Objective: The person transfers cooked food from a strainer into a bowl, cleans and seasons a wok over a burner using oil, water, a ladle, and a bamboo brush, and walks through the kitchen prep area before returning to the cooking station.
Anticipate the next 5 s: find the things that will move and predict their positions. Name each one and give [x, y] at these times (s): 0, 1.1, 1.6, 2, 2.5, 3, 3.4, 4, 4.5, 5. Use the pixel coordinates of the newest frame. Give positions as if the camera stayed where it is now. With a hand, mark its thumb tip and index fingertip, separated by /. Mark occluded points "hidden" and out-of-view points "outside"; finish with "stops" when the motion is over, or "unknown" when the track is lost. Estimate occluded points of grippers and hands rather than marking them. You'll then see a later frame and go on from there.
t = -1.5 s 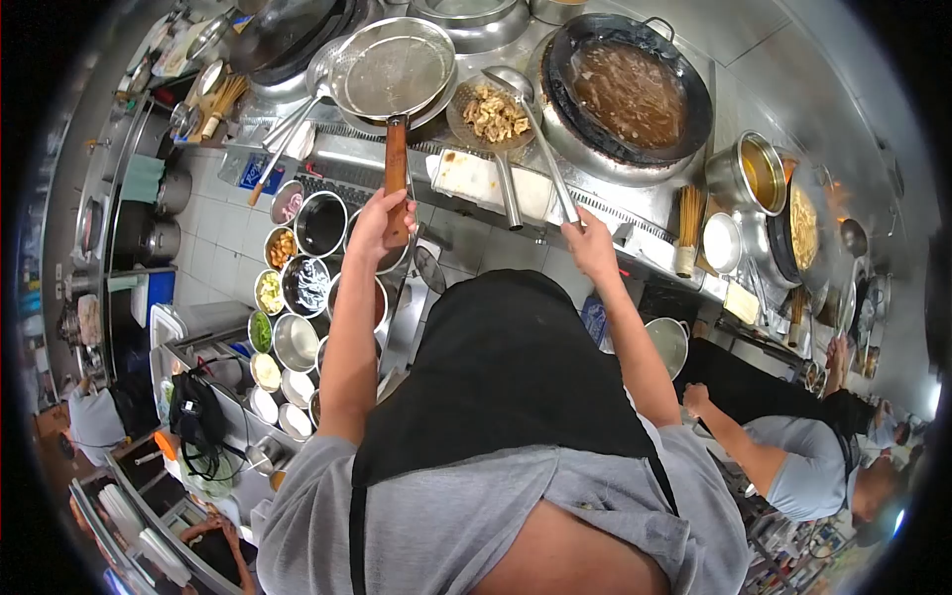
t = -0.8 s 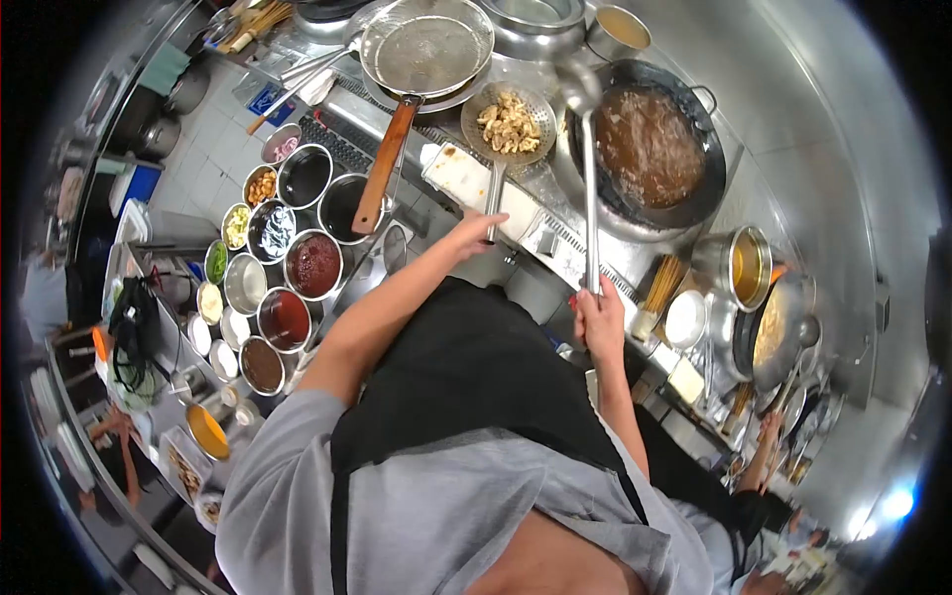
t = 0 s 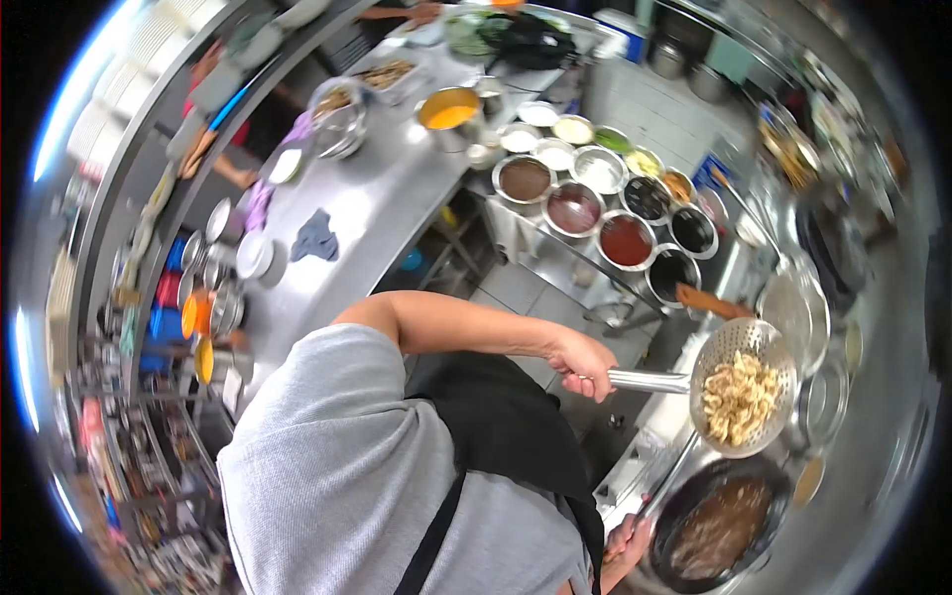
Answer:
perforated steel skimmer: [729, 385] [297, 118] [287, 104] [404, 122] [699, 408] [739, 400] [730, 404] stops
long steel ladle: [669, 476] [357, 115] [358, 118] [458, 195] [652, 451] [690, 427] [685, 414] stops
orange folded cloth: [198, 149] [198, 149] [198, 149] [198, 149] [198, 149] [198, 149] [198, 149] [195, 142] [430, 177] [604, 335]
batch of fried food pieces: [739, 397] [326, 122] [295, 157] stops
left hand: [599, 401]/[605, 389] [305, 187]/[303, 187] [296, 188]/[290, 186] [329, 230]/[327, 226] [579, 382]/[575, 374] [666, 410]/[660, 409] [500, 278]/[507, 271] [208, 138]/[186, 145] [406, 149]/[442, 157] [627, 346]/[635, 339]
right hand: [647, 519]/[646, 500] [357, 142]/[363, 141] [355, 145]/[359, 146] [473, 264]/[471, 252] [567, 493]/[581, 485] [637, 437]/[650, 444] [616, 415]/[629, 413] [447, 235]/[451, 227] [436, 190]/[456, 184] [659, 385]/[667, 374]

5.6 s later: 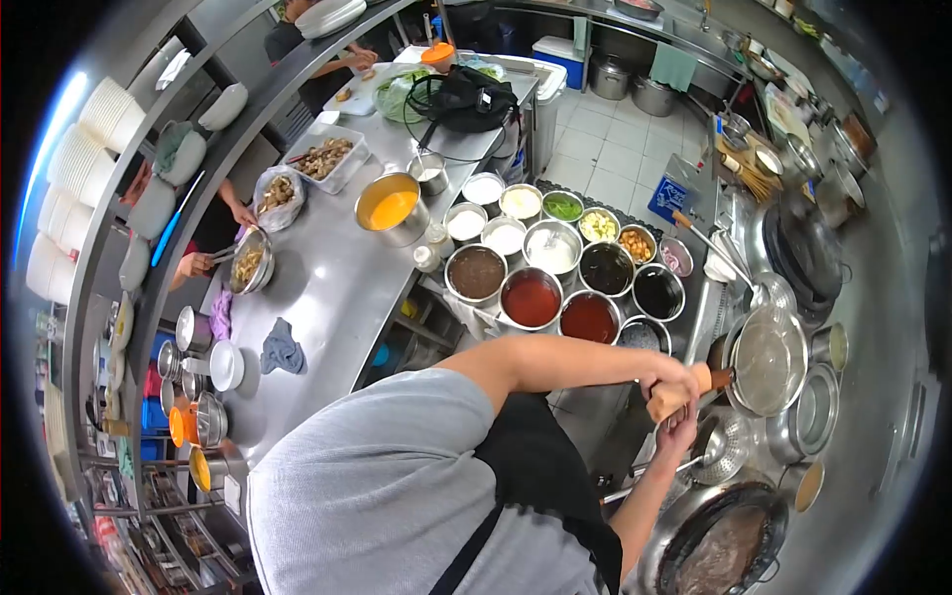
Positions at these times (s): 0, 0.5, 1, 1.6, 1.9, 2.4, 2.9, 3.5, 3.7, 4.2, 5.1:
long steel ladle: [677, 467] [677, 467] [677, 467] [675, 468] [737, 559] outside [728, 587] [762, 441] [769, 488] outside [759, 461]
orange folded cloth: [678, 391] [674, 375] [661, 341] [700, 404] [668, 492] [699, 536] [767, 532] [754, 303] [711, 323] [662, 424] [709, 388]
small fine mesh strainer with wire handle: hidden [799, 419] [761, 370] stops
left hand: [695, 401]/[688, 407] [687, 380]/[683, 384] [676, 340]/[672, 344] [708, 411]/[704, 418] [691, 495]/[676, 501] [711, 539]/[697, 543] [756, 510]/[775, 498] [701, 231]/[734, 259] [696, 305]/[714, 321] [668, 430]/[662, 437] [726, 382]/[720, 390]
right hand: [692, 403]/[687, 403] [706, 454]/[700, 459] [703, 388]/[694, 380] [619, 493]/[625, 499] [675, 581]/[676, 576] outside outside [729, 473]/[728, 474] [718, 513]/[717, 514] outside [734, 498]/[732, 488]

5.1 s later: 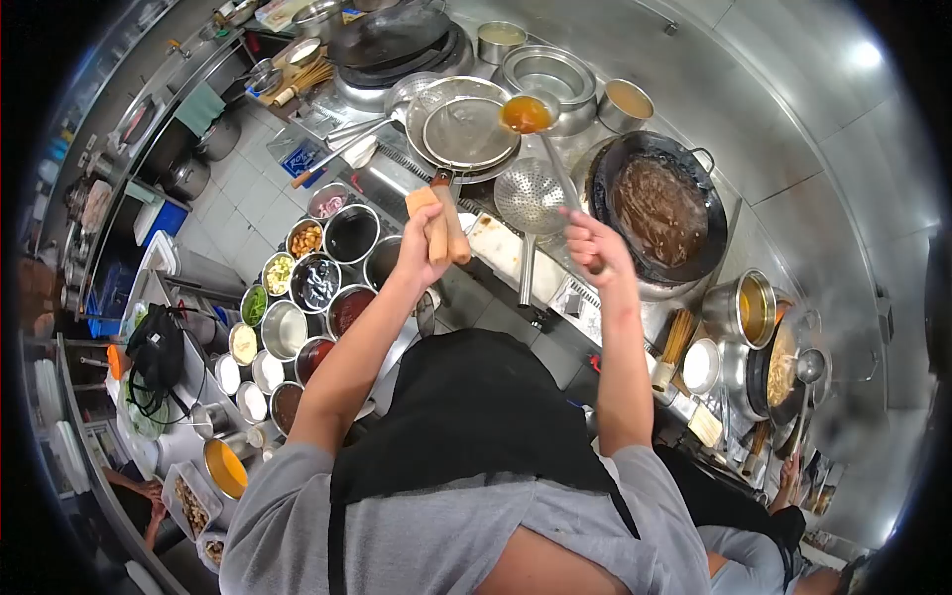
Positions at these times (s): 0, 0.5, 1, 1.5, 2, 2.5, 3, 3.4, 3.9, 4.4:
long steel ladle: [558, 167] [705, 234] [697, 249] [607, 177] [611, 172] [699, 250] [675, 211] [583, 164] [653, 192] [693, 251]
orange folded cloth: [437, 223] [413, 227] [425, 229] [432, 214] [415, 207] [405, 229] [421, 233] [423, 192] [403, 225] [397, 242]
left hand: [435, 204]/[448, 208] [419, 212]/[425, 212] [435, 217]/[440, 218] [447, 206]/[446, 197] [428, 198]/[431, 196] [413, 217]/[417, 216] [430, 226]/[433, 228] [437, 187]/[435, 193] [411, 213]/[420, 220] [403, 230]/[407, 228]
right hand: [578, 214]/[566, 214] [690, 299]/[700, 295] [708, 288]/[696, 282] [645, 231]/[621, 222] [615, 266]/[620, 254] [688, 289]/[684, 291] [694, 262]/[675, 252] [618, 213]/[595, 207] [644, 276]/[648, 268] [689, 285]/[682, 286]

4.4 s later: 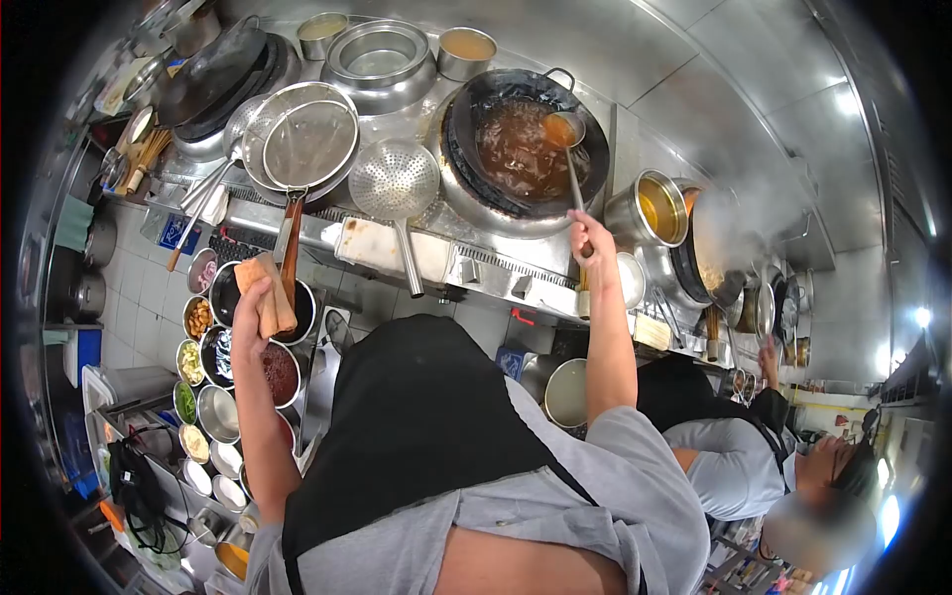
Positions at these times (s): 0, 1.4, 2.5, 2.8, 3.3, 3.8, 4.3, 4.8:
long steel ladle: [573, 176] [505, 100] [623, 76] [576, 60] [461, 44] [411, 30] [389, 22] [324, 13]
orange folded cloth: [266, 293] [393, 286] [497, 212] [456, 212] [375, 227] [351, 228] [346, 222] [349, 207]
black wok: [527, 144] [527, 144] [531, 143] [489, 142] [407, 144] [388, 141] [384, 135] [372, 99]
left hand: [266, 280]/[272, 273] [402, 264]/[412, 271] [506, 200]/[505, 200] [463, 198]/[462, 200] [376, 207]/[380, 209] [352, 209]/[350, 212] [345, 202]/[340, 208] [337, 182]/[344, 189]
right hand: [580, 211]/[572, 214] [533, 189]/[534, 184] [672, 99]/[678, 101] [642, 83]/[654, 80] [533, 49]/[539, 46] [475, 21]/[483, 8] [447, 3]/outside outside

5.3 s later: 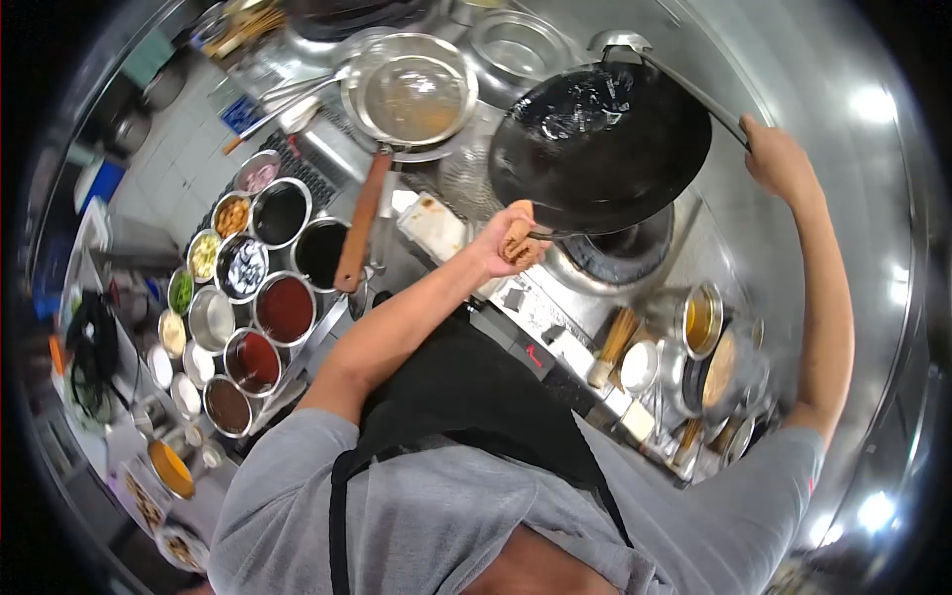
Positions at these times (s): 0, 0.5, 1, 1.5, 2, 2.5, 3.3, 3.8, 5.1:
long steel ladle: [681, 82] [727, 245] [693, 248] [699, 233] [696, 197] [562, 65] [649, 224] [662, 222] [602, 153]
orange folded cloth: [519, 234] [572, 246] [398, 217] [474, 179] [527, 186] [365, 222] [463, 321] [469, 331] [567, 135]
small fine mesh strainer with wire handle: [412, 98] [412, 98] [406, 99] [496, 69] [554, 113] [407, 105] [415, 103] stops
black wok: [599, 147] [619, 208] stops
left hand: [531, 217]/[543, 228] [586, 243]/[584, 246] [422, 207]/[391, 206] [487, 188]/[468, 161] [518, 195]/[516, 174] [383, 205]/[377, 202] [480, 310]/[479, 302] [477, 325]/[487, 309] [585, 136]/[586, 157]
right hand: [760, 146]/[753, 130] [717, 314]/[715, 317] [678, 314]/[675, 305] [687, 304]/[682, 294] [685, 270]/[682, 260] [555, 99]/[557, 103] [664, 276]/[662, 269] [642, 304]/[640, 294] [579, 167]/[583, 170]

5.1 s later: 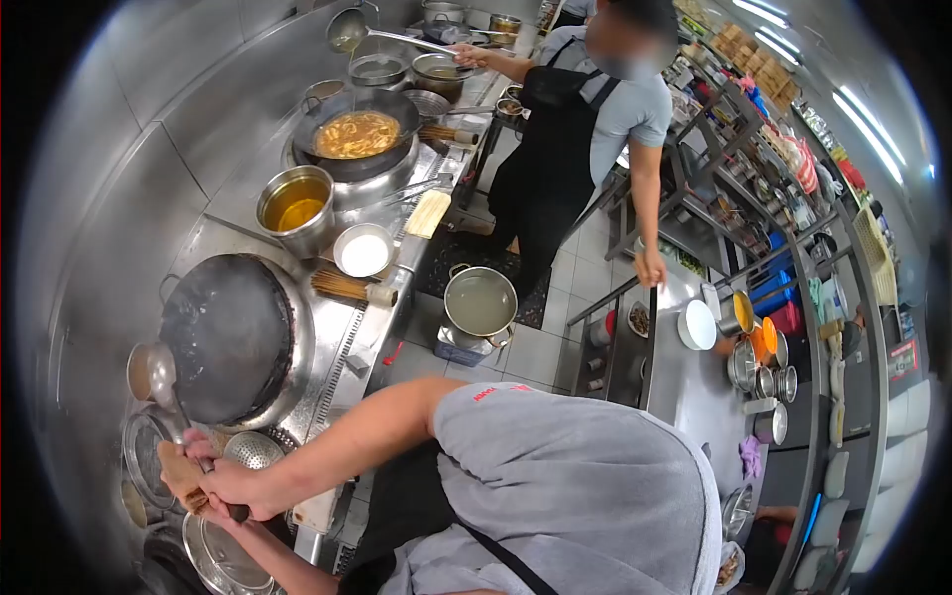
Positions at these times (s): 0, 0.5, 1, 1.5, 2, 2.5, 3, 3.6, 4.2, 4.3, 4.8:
long steel ladle: [181, 419] [240, 412] [306, 470] stops
orange folded cloth: [184, 476] [285, 431] [338, 446] [320, 432] [270, 387] [279, 383] [295, 421] [272, 394] [272, 385] stops
bamboo wok brush: [351, 287] [351, 287] [351, 287] [351, 287] [333, 284] [191, 334] [193, 323] [193, 344] [201, 390] [232, 382] [236, 367]
left hand: [177, 463]/[189, 447] [291, 421]/[276, 420] [337, 438]/[322, 454] [309, 423]/[306, 429] [262, 377]/[265, 379] [271, 378]/[277, 381] [283, 410]/[296, 402] [253, 397]/[268, 387] [259, 379]/[268, 394] [261, 376]/[277, 396] [269, 374]/[277, 391]
right hand: [197, 475]/[197, 468] [416, 375]/[418, 379] [414, 357]/[409, 353] [402, 345]/[401, 340] [365, 317]/[366, 300] [196, 336]/[202, 326] [202, 331]/[203, 318] [209, 338]/[207, 330] [210, 380]/[207, 373] [249, 366]/[238, 365] [256, 352]/[245, 353]

